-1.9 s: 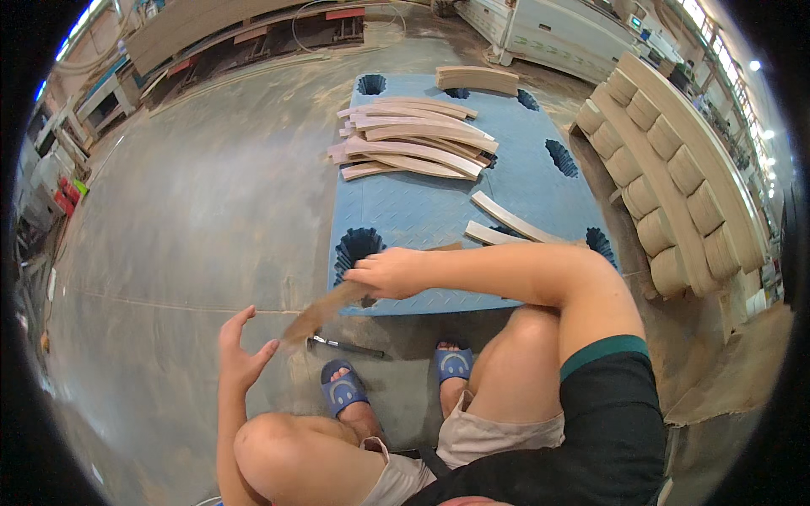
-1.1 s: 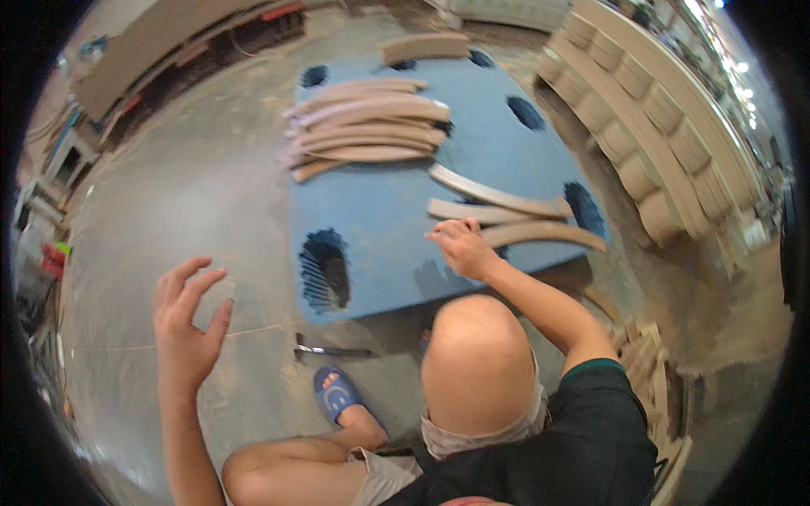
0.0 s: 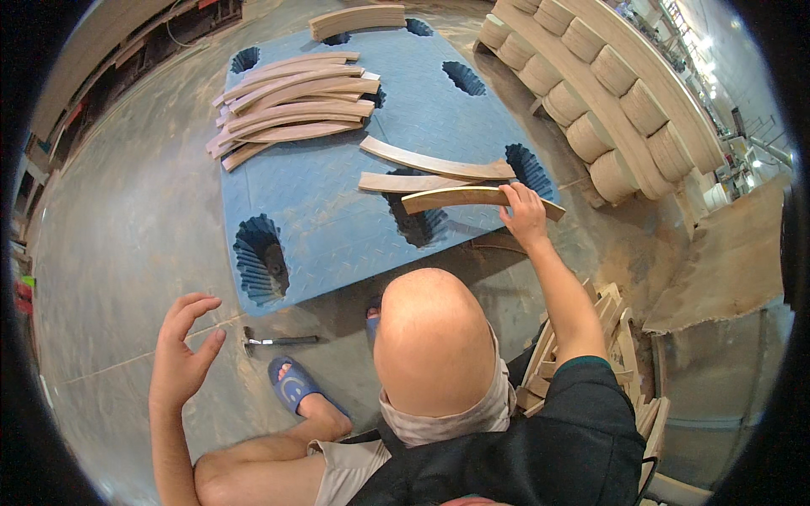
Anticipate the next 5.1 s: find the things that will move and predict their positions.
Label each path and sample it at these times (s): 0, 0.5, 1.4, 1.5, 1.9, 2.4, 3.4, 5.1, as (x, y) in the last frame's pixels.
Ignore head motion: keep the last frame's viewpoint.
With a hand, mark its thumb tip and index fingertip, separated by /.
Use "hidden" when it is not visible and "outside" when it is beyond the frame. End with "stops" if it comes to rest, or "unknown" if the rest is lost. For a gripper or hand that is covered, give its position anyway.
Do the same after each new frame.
curved wooden slat: (481, 195) (481, 208) (266, 242) (249, 244) (223, 257) (175, 247) (205, 358) (211, 382)
claw hammer with black grip: (280, 340) (280, 340) (280, 340) (280, 340) (280, 340) (280, 340) (286, 329) (255, 324)
left hand: (219, 338)/(216, 306) (220, 347)/(215, 312) (248, 331)/(217, 264) (236, 328)/(203, 275) (216, 316)/(197, 292) (168, 332)/(148, 315) (239, 395)/(248, 397) (233, 383)/(214, 380)
right hand: (503, 206)/(502, 189) (509, 213)/(508, 198) (325, 215)/(293, 199) (315, 214)/(278, 200) (319, 203)/(280, 182) (353, 168)/(324, 133) (303, 333)/(296, 323) (264, 333)/(266, 329)

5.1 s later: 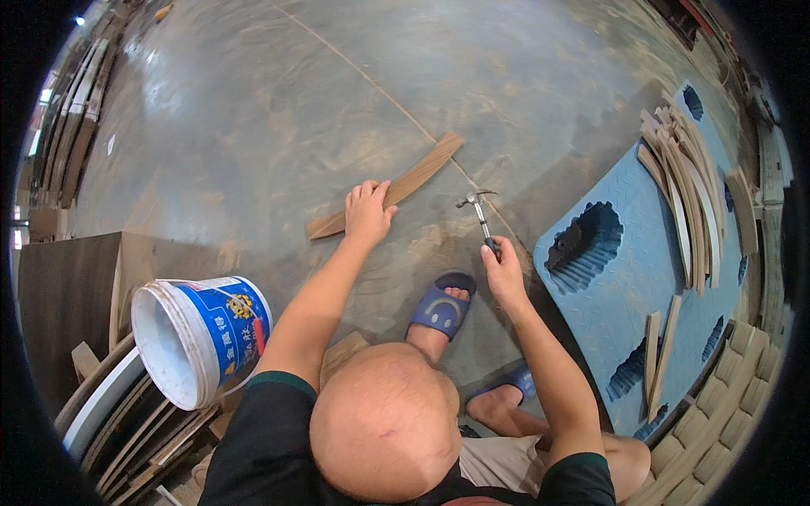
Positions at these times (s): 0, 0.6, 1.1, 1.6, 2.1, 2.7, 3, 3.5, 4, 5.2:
curved wooden slat: (394, 194) (386, 212) (376, 212) (382, 211) (379, 212) (386, 212) (386, 212) (378, 215) (391, 222) (386, 222)
claw hammer with black grip: (485, 228) (472, 218) (460, 215) (467, 214) (459, 218) (476, 211) (475, 212) (440, 226) (460, 216) (416, 215)
left hand: (392, 210)/(384, 183) (377, 219)/(388, 209) (377, 219)/(389, 210) (378, 218)/(390, 208) (377, 218)/(390, 210) (377, 217)/(390, 209) (376, 218)/(389, 209) (375, 218)/(388, 209) (391, 235)/(386, 211) (378, 247)/(371, 221)
right hand: (483, 246)/(483, 241) (477, 233)/(475, 214) (472, 231)/(467, 213) (474, 228)/(472, 210) (470, 235)/(467, 217) (476, 231)/(474, 212) (476, 231)/(474, 213) (463, 236)/(458, 218) (472, 241)/(471, 219) (439, 234)/(429, 214)

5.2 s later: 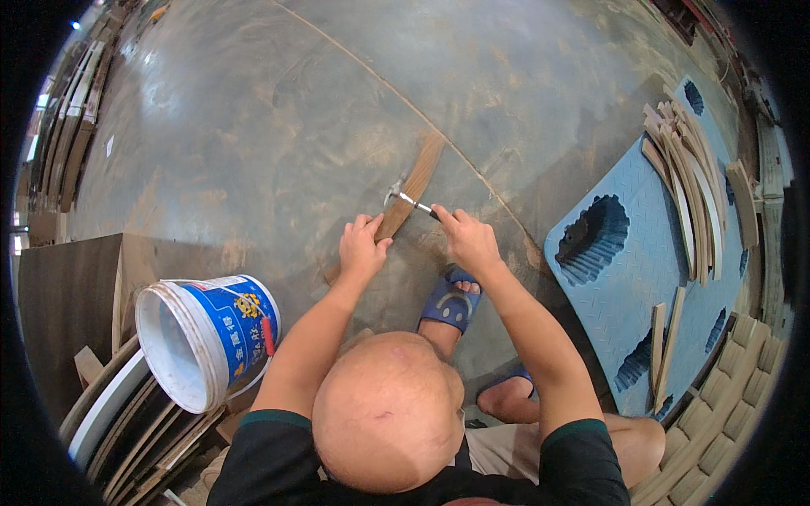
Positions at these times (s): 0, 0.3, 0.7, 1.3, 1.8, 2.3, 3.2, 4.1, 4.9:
curved wooden slat: (394, 218) (395, 218) (390, 220) (380, 227) (387, 224) (388, 222) (385, 224) (396, 220) (386, 222)
claw hammer with black grip: (425, 210) (477, 211) (476, 194) (430, 233) (414, 243) (470, 213) (415, 241) (471, 212) (429, 236)
left hand: (386, 243)/(379, 217) (385, 235)/(387, 209) (383, 236)/(389, 216) (370, 245)/(378, 226) stops
right hand: (448, 229)/(438, 208) (474, 228)/(476, 219) (481, 208)/(482, 204) (448, 243)/(446, 228) (446, 260)/(425, 240) (470, 226)/(474, 208) (441, 258)/(429, 237) (472, 219)/(464, 225) (443, 249)/(440, 231)

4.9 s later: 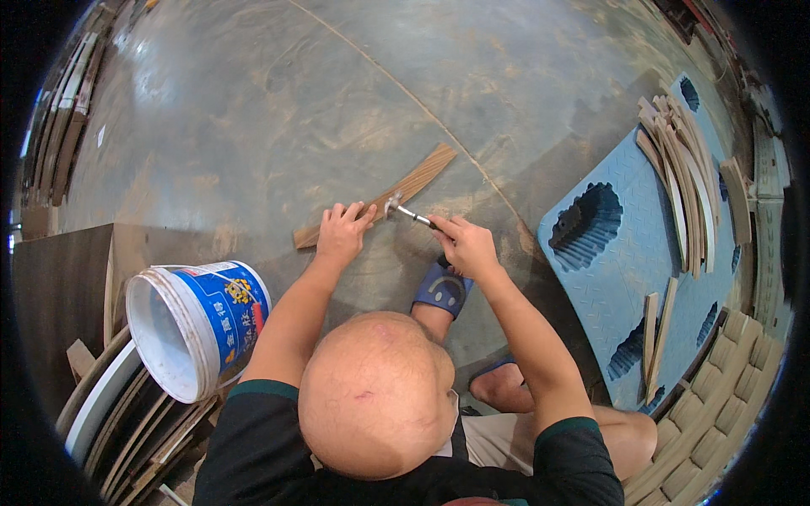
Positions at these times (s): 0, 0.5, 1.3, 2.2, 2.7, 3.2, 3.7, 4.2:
claw hammer with black grip: (423, 220) (462, 192) (415, 226) (476, 192) (486, 177) (475, 187) (438, 207) (421, 224)
right hand: (437, 233)/(434, 215) (470, 214)/(469, 196) (446, 233)/(437, 215) (471, 216)/(473, 199) (480, 192)/(483, 182) (468, 200)/(463, 200) (442, 220)/(443, 218) (438, 237)/(431, 220)

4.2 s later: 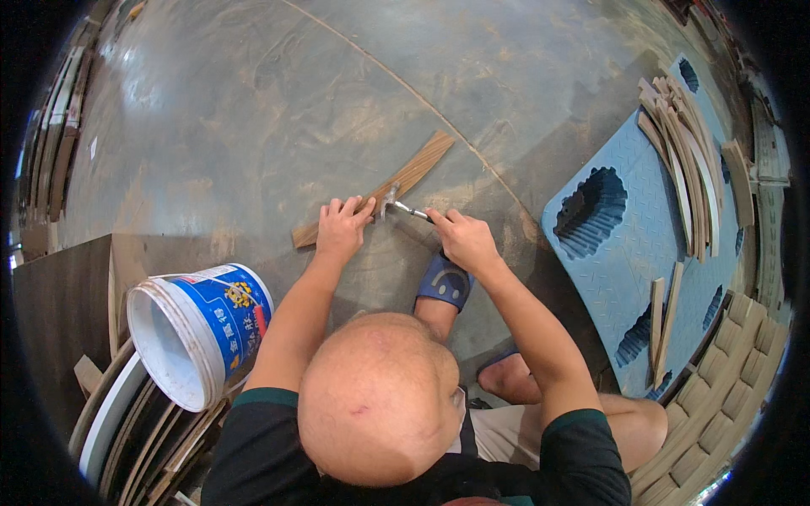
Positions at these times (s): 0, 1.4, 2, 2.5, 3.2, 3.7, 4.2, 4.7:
curved wooden slat: (377, 199) (379, 199) (380, 198) (379, 197) (377, 199) (352, 184) (361, 162) (374, 194)
claw hammer with black grip: (420, 215) (434, 204) (486, 166) (462, 187) (499, 161) (469, 207) (493, 207) (473, 189)
left hand: (365, 220)/(372, 202) (367, 219)/(373, 201) (367, 218)/(373, 200) (367, 219)/(373, 200) (368, 219)/(372, 199) (358, 175)/(308, 157) (370, 164)/(343, 142) (374, 209)/(364, 186)
right hand: (439, 228)/(431, 211) (450, 216)/(445, 203) (486, 194)/(486, 173) (468, 211)/(464, 190) (496, 185)/(504, 165) (473, 226)/(478, 209) (487, 223)/(496, 206) (472, 203)/(470, 192)

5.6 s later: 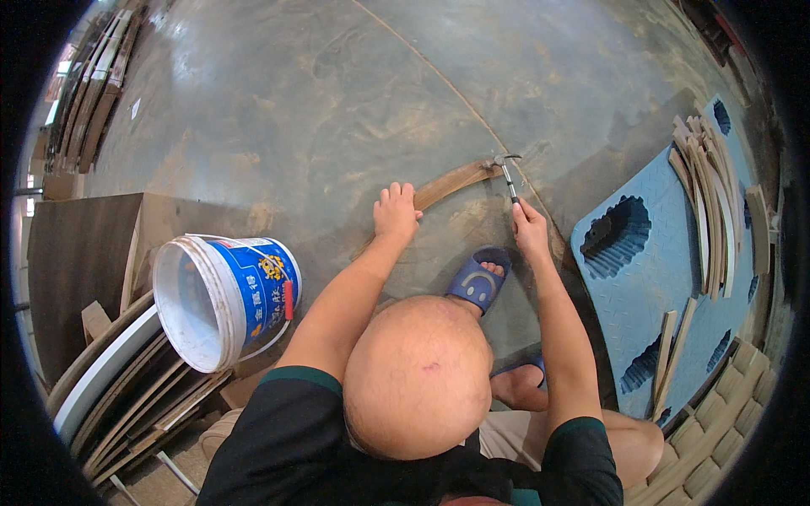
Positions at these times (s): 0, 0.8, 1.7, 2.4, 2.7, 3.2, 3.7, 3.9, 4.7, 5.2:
claw hammer with black grip: (513, 192) (521, 188) (522, 188) (478, 197) (501, 192) (526, 186) (516, 189) (524, 187) (476, 205) (521, 187)
left hand: (419, 215)/(411, 196) (418, 215)/(409, 193) (418, 215)/(408, 195) (416, 215)/(407, 195) (417, 213)/(408, 193) (416, 215)/(433, 189) stops
right hand: (517, 203)/(513, 197) (519, 202)/(514, 196) (514, 201)/(507, 198) (489, 223)/(490, 199) (503, 213)/(515, 194) (523, 197)/(516, 203) (511, 203)/(510, 198) (513, 203)/(512, 200) (491, 229)/(490, 207) (519, 201)/(517, 194)

